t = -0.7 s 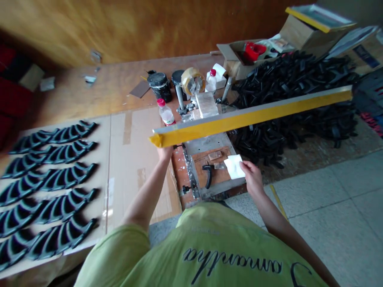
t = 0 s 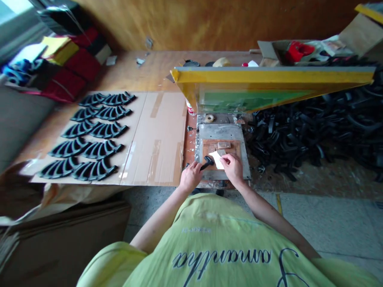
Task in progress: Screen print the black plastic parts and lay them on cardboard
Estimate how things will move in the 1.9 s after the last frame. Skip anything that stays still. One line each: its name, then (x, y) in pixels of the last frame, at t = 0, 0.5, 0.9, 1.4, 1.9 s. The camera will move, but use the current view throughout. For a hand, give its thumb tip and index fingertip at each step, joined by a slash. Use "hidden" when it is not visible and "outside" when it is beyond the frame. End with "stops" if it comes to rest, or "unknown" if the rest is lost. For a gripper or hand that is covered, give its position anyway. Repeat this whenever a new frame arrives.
white tissue: (217, 159) (207, 159) (209, 160) (208, 154) (247, 142)
black curved plastic part: (207, 163) (203, 167) (204, 167) (204, 164) (203, 154)
left hand: (202, 170)/(202, 169) (200, 171)/(202, 170) (200, 172)/(202, 171) (199, 171)/(200, 169) (200, 159)/(201, 159)
right hand: (221, 158)/(220, 160) (207, 162)/(208, 164) (206, 160)/(208, 162) (205, 154)/(207, 157) (243, 134)/(246, 138)

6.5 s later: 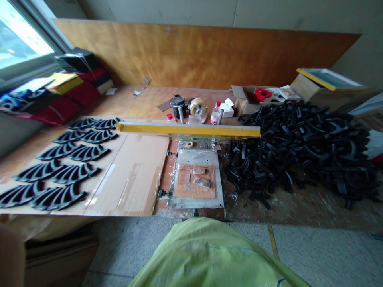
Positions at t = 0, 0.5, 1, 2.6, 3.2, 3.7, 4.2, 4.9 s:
yellow-edged printing screen frame: (193, 132) (193, 132) (193, 132) (199, 176) (198, 175) (198, 176) (201, 133) (196, 129)
ink-covered squeegee: hidden (197, 121) (197, 121) (197, 121) (197, 179) (194, 169) hidden hidden
black curved plastic part: hidden hidden hidden hidden hidden hidden (200, 177) (171, 183)

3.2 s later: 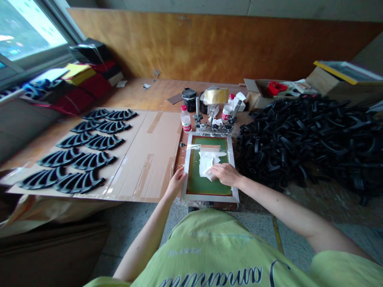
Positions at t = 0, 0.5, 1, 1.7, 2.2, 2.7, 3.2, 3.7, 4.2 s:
yellow-edged printing screen frame: (209, 167) (210, 166) (221, 121) (217, 117) (217, 117) (214, 165) (210, 166) (211, 166) (215, 148)
ink-covered squeegee: (212, 168) (210, 158) hidden hidden hidden (211, 137) (210, 162) (214, 168) (213, 139)
black curved plastic part: hidden hidden (213, 167) (195, 170) (161, 173) stops
black curved plastic part: hidden hidden hidden (256, 144) (217, 161) hidden hidden hidden (151, 178)
left hand: (188, 173)/(186, 168) (188, 173)/(184, 166) (168, 115)/(183, 123) unknown
right hand: (216, 172)/(212, 174) (209, 164)/(205, 160) (225, 155)/(228, 156) (243, 150)/(244, 150) (224, 167)/(216, 161) (237, 157)/(230, 153) (215, 164)/(211, 165) (213, 170)/(210, 170) (236, 140)/(237, 143)

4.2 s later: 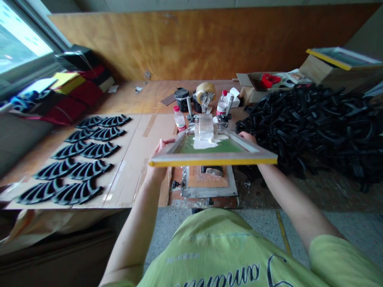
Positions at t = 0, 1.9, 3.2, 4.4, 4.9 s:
yellow-edged printing screen frame: (209, 147) (209, 164) (208, 168) (218, 115) (218, 115)
left hand: (164, 140)/(174, 143) (169, 162)/(176, 162) (176, 168)/(178, 164) unknown
right hand: (231, 138)/(232, 140) (234, 152)/(229, 147) (218, 133)/(219, 123) (245, 159)/(240, 156) (216, 166)/(211, 165)

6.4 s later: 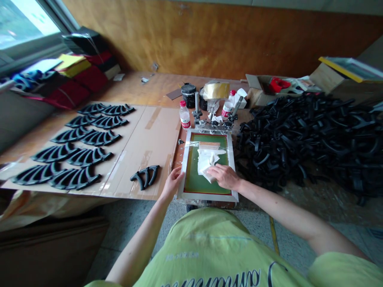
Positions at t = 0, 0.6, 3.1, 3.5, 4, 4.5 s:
yellow-edged printing screen frame: (208, 164) (218, 135) (207, 164) (208, 165) (209, 166) (220, 115)
ink-covered squeegee: (211, 167) (211, 119) (205, 152) (207, 163) (211, 114) (211, 114)
left hand: (185, 172)/(183, 168) (162, 125)/(176, 127) (184, 172)/(181, 165) (184, 172)/(182, 167) (180, 164)/(180, 159) (169, 123)/(180, 124)
right hand: (213, 172)/(207, 173) (233, 142)/(234, 143) (207, 158)/(206, 155) (211, 166)/(208, 167) (215, 135)/(216, 125) (215, 166)/(218, 166)

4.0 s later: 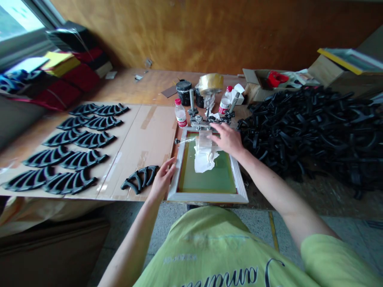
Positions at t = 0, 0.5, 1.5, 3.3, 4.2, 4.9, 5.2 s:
yellow-edged printing screen frame: (206, 166) (217, 114) (195, 119) (195, 119) (195, 119) (195, 119) (220, 118)
black curved plastic part: (153, 173) (153, 173) (153, 173) (149, 108) (136, 102) (145, 107) (145, 107)
black curved plastic part: (145, 176) (145, 176) (145, 176) (141, 105) (129, 100) (140, 107) (140, 107)
black curved plastic part: (138, 179) (138, 179) (138, 179) (136, 104) (124, 100) (134, 107) (134, 107)
black curved plastic part: (130, 186) (130, 186) (130, 186) (129, 102) (118, 100) (129, 107) (129, 107)
black curved plastic part: hidden (208, 165) hidden (123, 102) (112, 101) (124, 107) (124, 107)
black curved plastic part: hidden hidden (242, 158) hidden hidden (202, 165) (204, 165)
left hand: (176, 165)/(177, 160) (162, 124)/(174, 124) unknown
right hand: (212, 134)/(212, 123) (213, 165)/(216, 165) (240, 161)/(239, 156) unknown

